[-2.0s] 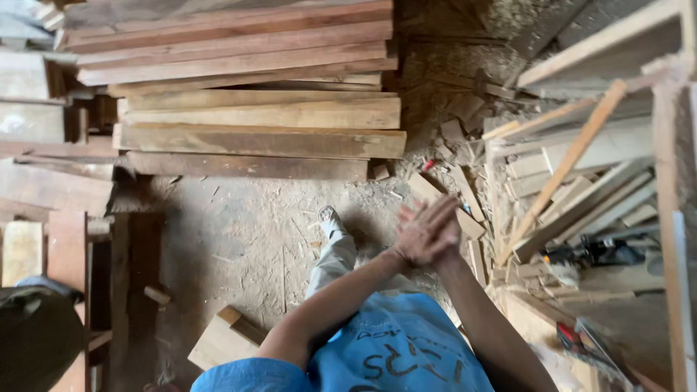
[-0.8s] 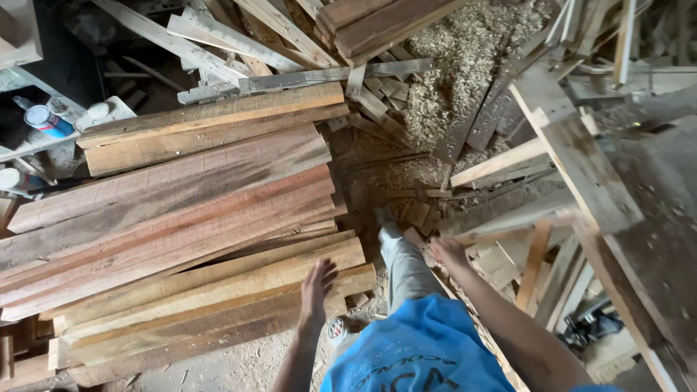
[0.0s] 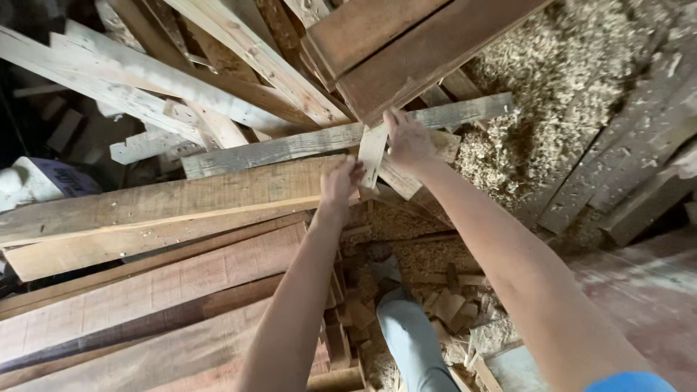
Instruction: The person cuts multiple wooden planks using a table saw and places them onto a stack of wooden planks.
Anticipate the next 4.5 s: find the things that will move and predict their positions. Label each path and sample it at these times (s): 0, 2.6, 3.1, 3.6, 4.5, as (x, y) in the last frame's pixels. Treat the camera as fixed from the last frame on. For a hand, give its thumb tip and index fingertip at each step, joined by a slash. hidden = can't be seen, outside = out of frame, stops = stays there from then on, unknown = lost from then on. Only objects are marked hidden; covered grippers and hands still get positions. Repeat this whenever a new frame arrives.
long reddish-brown wooden plank: (441, 46) outside outside outside hidden
right hand: (387, 154)/(383, 119) outside outside outside outside

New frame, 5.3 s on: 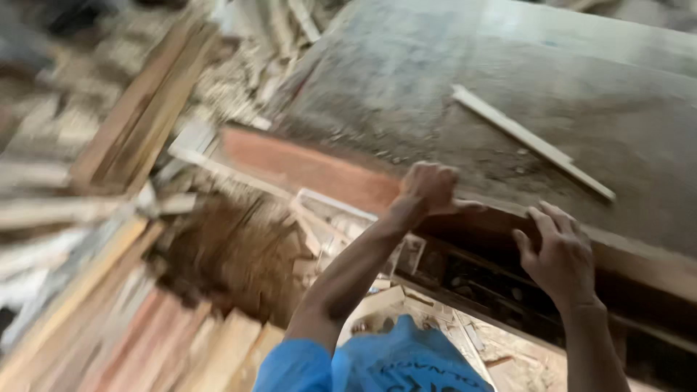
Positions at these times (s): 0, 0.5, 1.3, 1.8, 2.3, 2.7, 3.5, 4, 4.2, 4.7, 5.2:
long reddish-brown wooden plank: (479, 226) (486, 212) (465, 226) (446, 222) (450, 223) (443, 220) (532, 256) (526, 244) (535, 223) (544, 221) (528, 219)
wooden crosscut sled with box fence: (566, 321) (566, 321) (566, 321) (566, 321) (566, 321) (566, 321) (591, 340) (590, 327) (591, 299) (591, 295) (561, 274)
left hand: (465, 211)/(454, 194) (481, 185)/(461, 180) (446, 218)/(445, 197) (390, 248)/(427, 188) (379, 238)/(416, 187) (370, 214)/(400, 179) (565, 344)/(589, 264) (553, 316)/(571, 250) (556, 286)/(579, 228) (565, 282)/(584, 226) (563, 275)/(578, 221)
right hand: (518, 236)/(534, 211) (517, 216)/(529, 197) (487, 235)/(505, 225) (489, 234)/(507, 229) (477, 227)/(494, 221) (455, 220)/(475, 215) (578, 351)/(614, 322) (623, 341)/(633, 325) (620, 304)/(632, 296) (611, 303)/(630, 294) outside

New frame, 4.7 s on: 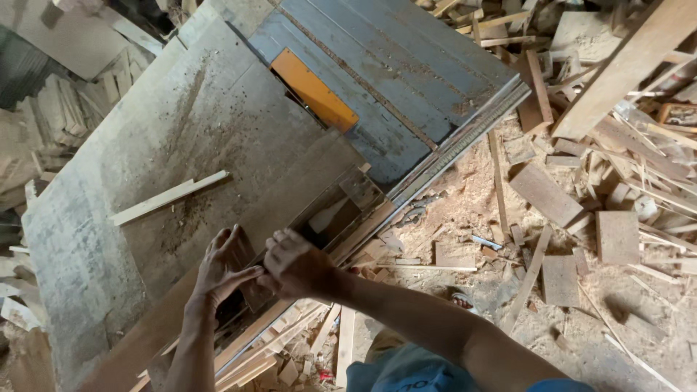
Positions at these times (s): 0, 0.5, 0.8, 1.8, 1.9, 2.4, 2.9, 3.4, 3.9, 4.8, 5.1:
long reddish-brown wooden plank: (187, 285) (187, 290) (181, 301) (182, 294) (179, 287) (177, 275) (173, 267) (170, 257) (168, 252) (162, 243) (161, 238)
wooden crosscut sled with box fence: (267, 278) (262, 273) (258, 277) (255, 284) (254, 272) (247, 259) (243, 251) (238, 244) (235, 238) (230, 229) (231, 224)
left hand: (263, 280)/(236, 231) (260, 274)/(235, 228) (264, 273)/(237, 229) (270, 268)/(237, 229) (267, 264)/(235, 226) (261, 247)/(230, 212) (256, 237)/(226, 203) (251, 228)/(222, 197) (246, 223)/(219, 192) (240, 212)/(213, 182) (238, 208)/(212, 179)
right hand: (264, 280)/(268, 257) (349, 198)/(366, 172) (351, 193)/(364, 160) (266, 275)/(267, 244) (273, 264)/(269, 236) (272, 241)/(260, 217) (267, 232)/(256, 207) (260, 223)/(250, 200) (255, 217)/(247, 194) (250, 206)/(240, 184) (250, 201)/(239, 179)

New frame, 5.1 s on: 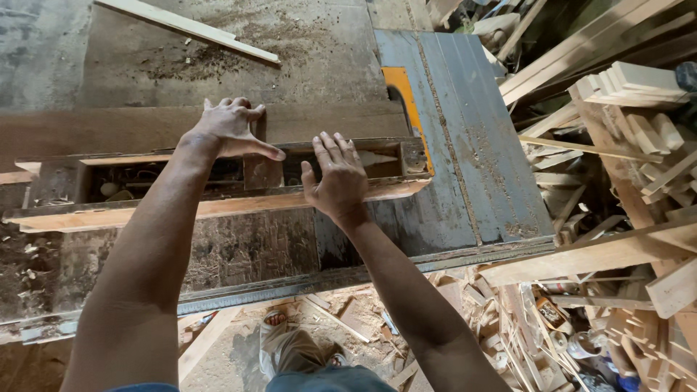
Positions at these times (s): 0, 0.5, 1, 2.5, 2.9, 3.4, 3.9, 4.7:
long reddish-brown wooden plank: (166, 128) (166, 111) (157, 115) outside outside outside outside (57, 283)
wooden crosscut sled with box fence: (248, 172) (252, 155) (260, 162) (302, 244) (302, 244) (302, 244) (302, 244) (259, 279)
left hand: (282, 167)/(265, 115) (283, 151)/(265, 100) (287, 159)/(265, 106) outside outside outside unknown
right hand: (307, 172)/(315, 145) (308, 155)/(316, 129) (302, 162)/(321, 136) (89, 223)/(136, 183) (94, 214)/(126, 178) outside (15, 314)/(30, 338) (148, 310)/(210, 287)

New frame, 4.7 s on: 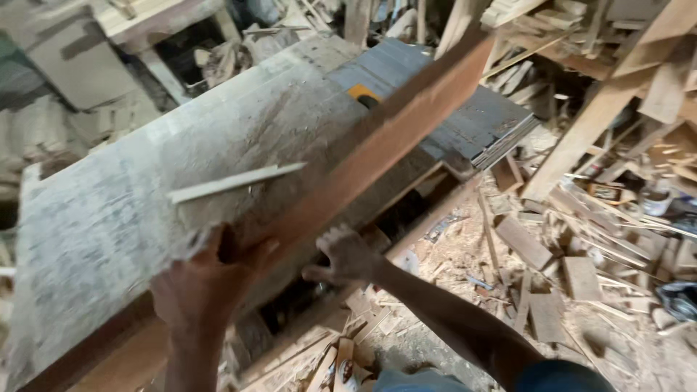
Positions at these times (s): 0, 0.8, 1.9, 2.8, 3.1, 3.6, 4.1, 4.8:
long reddish-brown wooden plank: (272, 234) (297, 253) (263, 290) (222, 321) (226, 317) (222, 316) (233, 332) (261, 304)
wooden crosscut sled with box fence: (354, 250) (376, 262) stops
left hand: (278, 250)/(232, 233) (310, 224)/(290, 210) (221, 279)/(217, 301) (172, 307)/(180, 327) (180, 310)/(183, 332) (187, 294)/(193, 312) (193, 315)/(200, 330) (185, 319)/(186, 331)
right hand: (305, 279)/(329, 260) (331, 218)/(329, 194) (340, 215)/(346, 203) (312, 237)/(316, 224) (314, 239)/(318, 225) (324, 227)/(327, 215) (324, 244)/(325, 231) (311, 251)/(316, 232)

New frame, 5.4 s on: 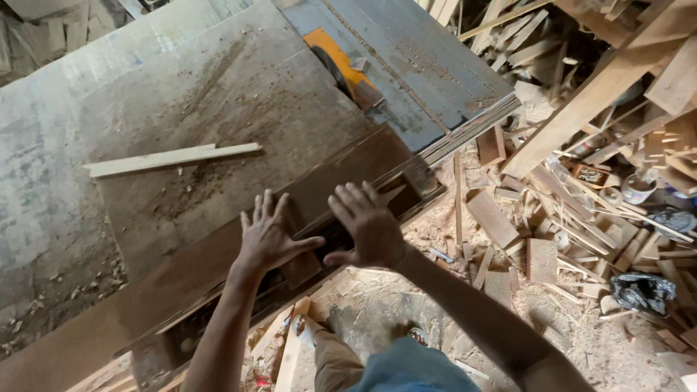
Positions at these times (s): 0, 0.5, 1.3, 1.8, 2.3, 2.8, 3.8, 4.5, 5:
long reddish-brown wooden plank: (202, 267) (206, 238) (188, 198) (177, 197) (171, 191) (167, 185) (166, 175) (162, 168) (162, 160)
wooden crosscut sled with box fence: (296, 261) (282, 240) (261, 202) (257, 195) (251, 190) (247, 184) (241, 176) (237, 170) (237, 164)
left hand: (324, 248)/(289, 201) (300, 229)/(279, 182) (279, 191)/(259, 151) (277, 181)/(257, 144) (274, 173)/(255, 138) (273, 167)/(253, 133) (268, 158)/(248, 126) (264, 153)/(245, 121) (261, 145)/(243, 115)
right hand: (325, 269)/(331, 205) (320, 217)/(321, 185) (296, 179)/(295, 151) (292, 171)/(291, 143) (289, 163)/(287, 137) (286, 157)/(284, 132) (283, 151)/(281, 126) (279, 144)/(277, 119) (276, 138)/(275, 113)

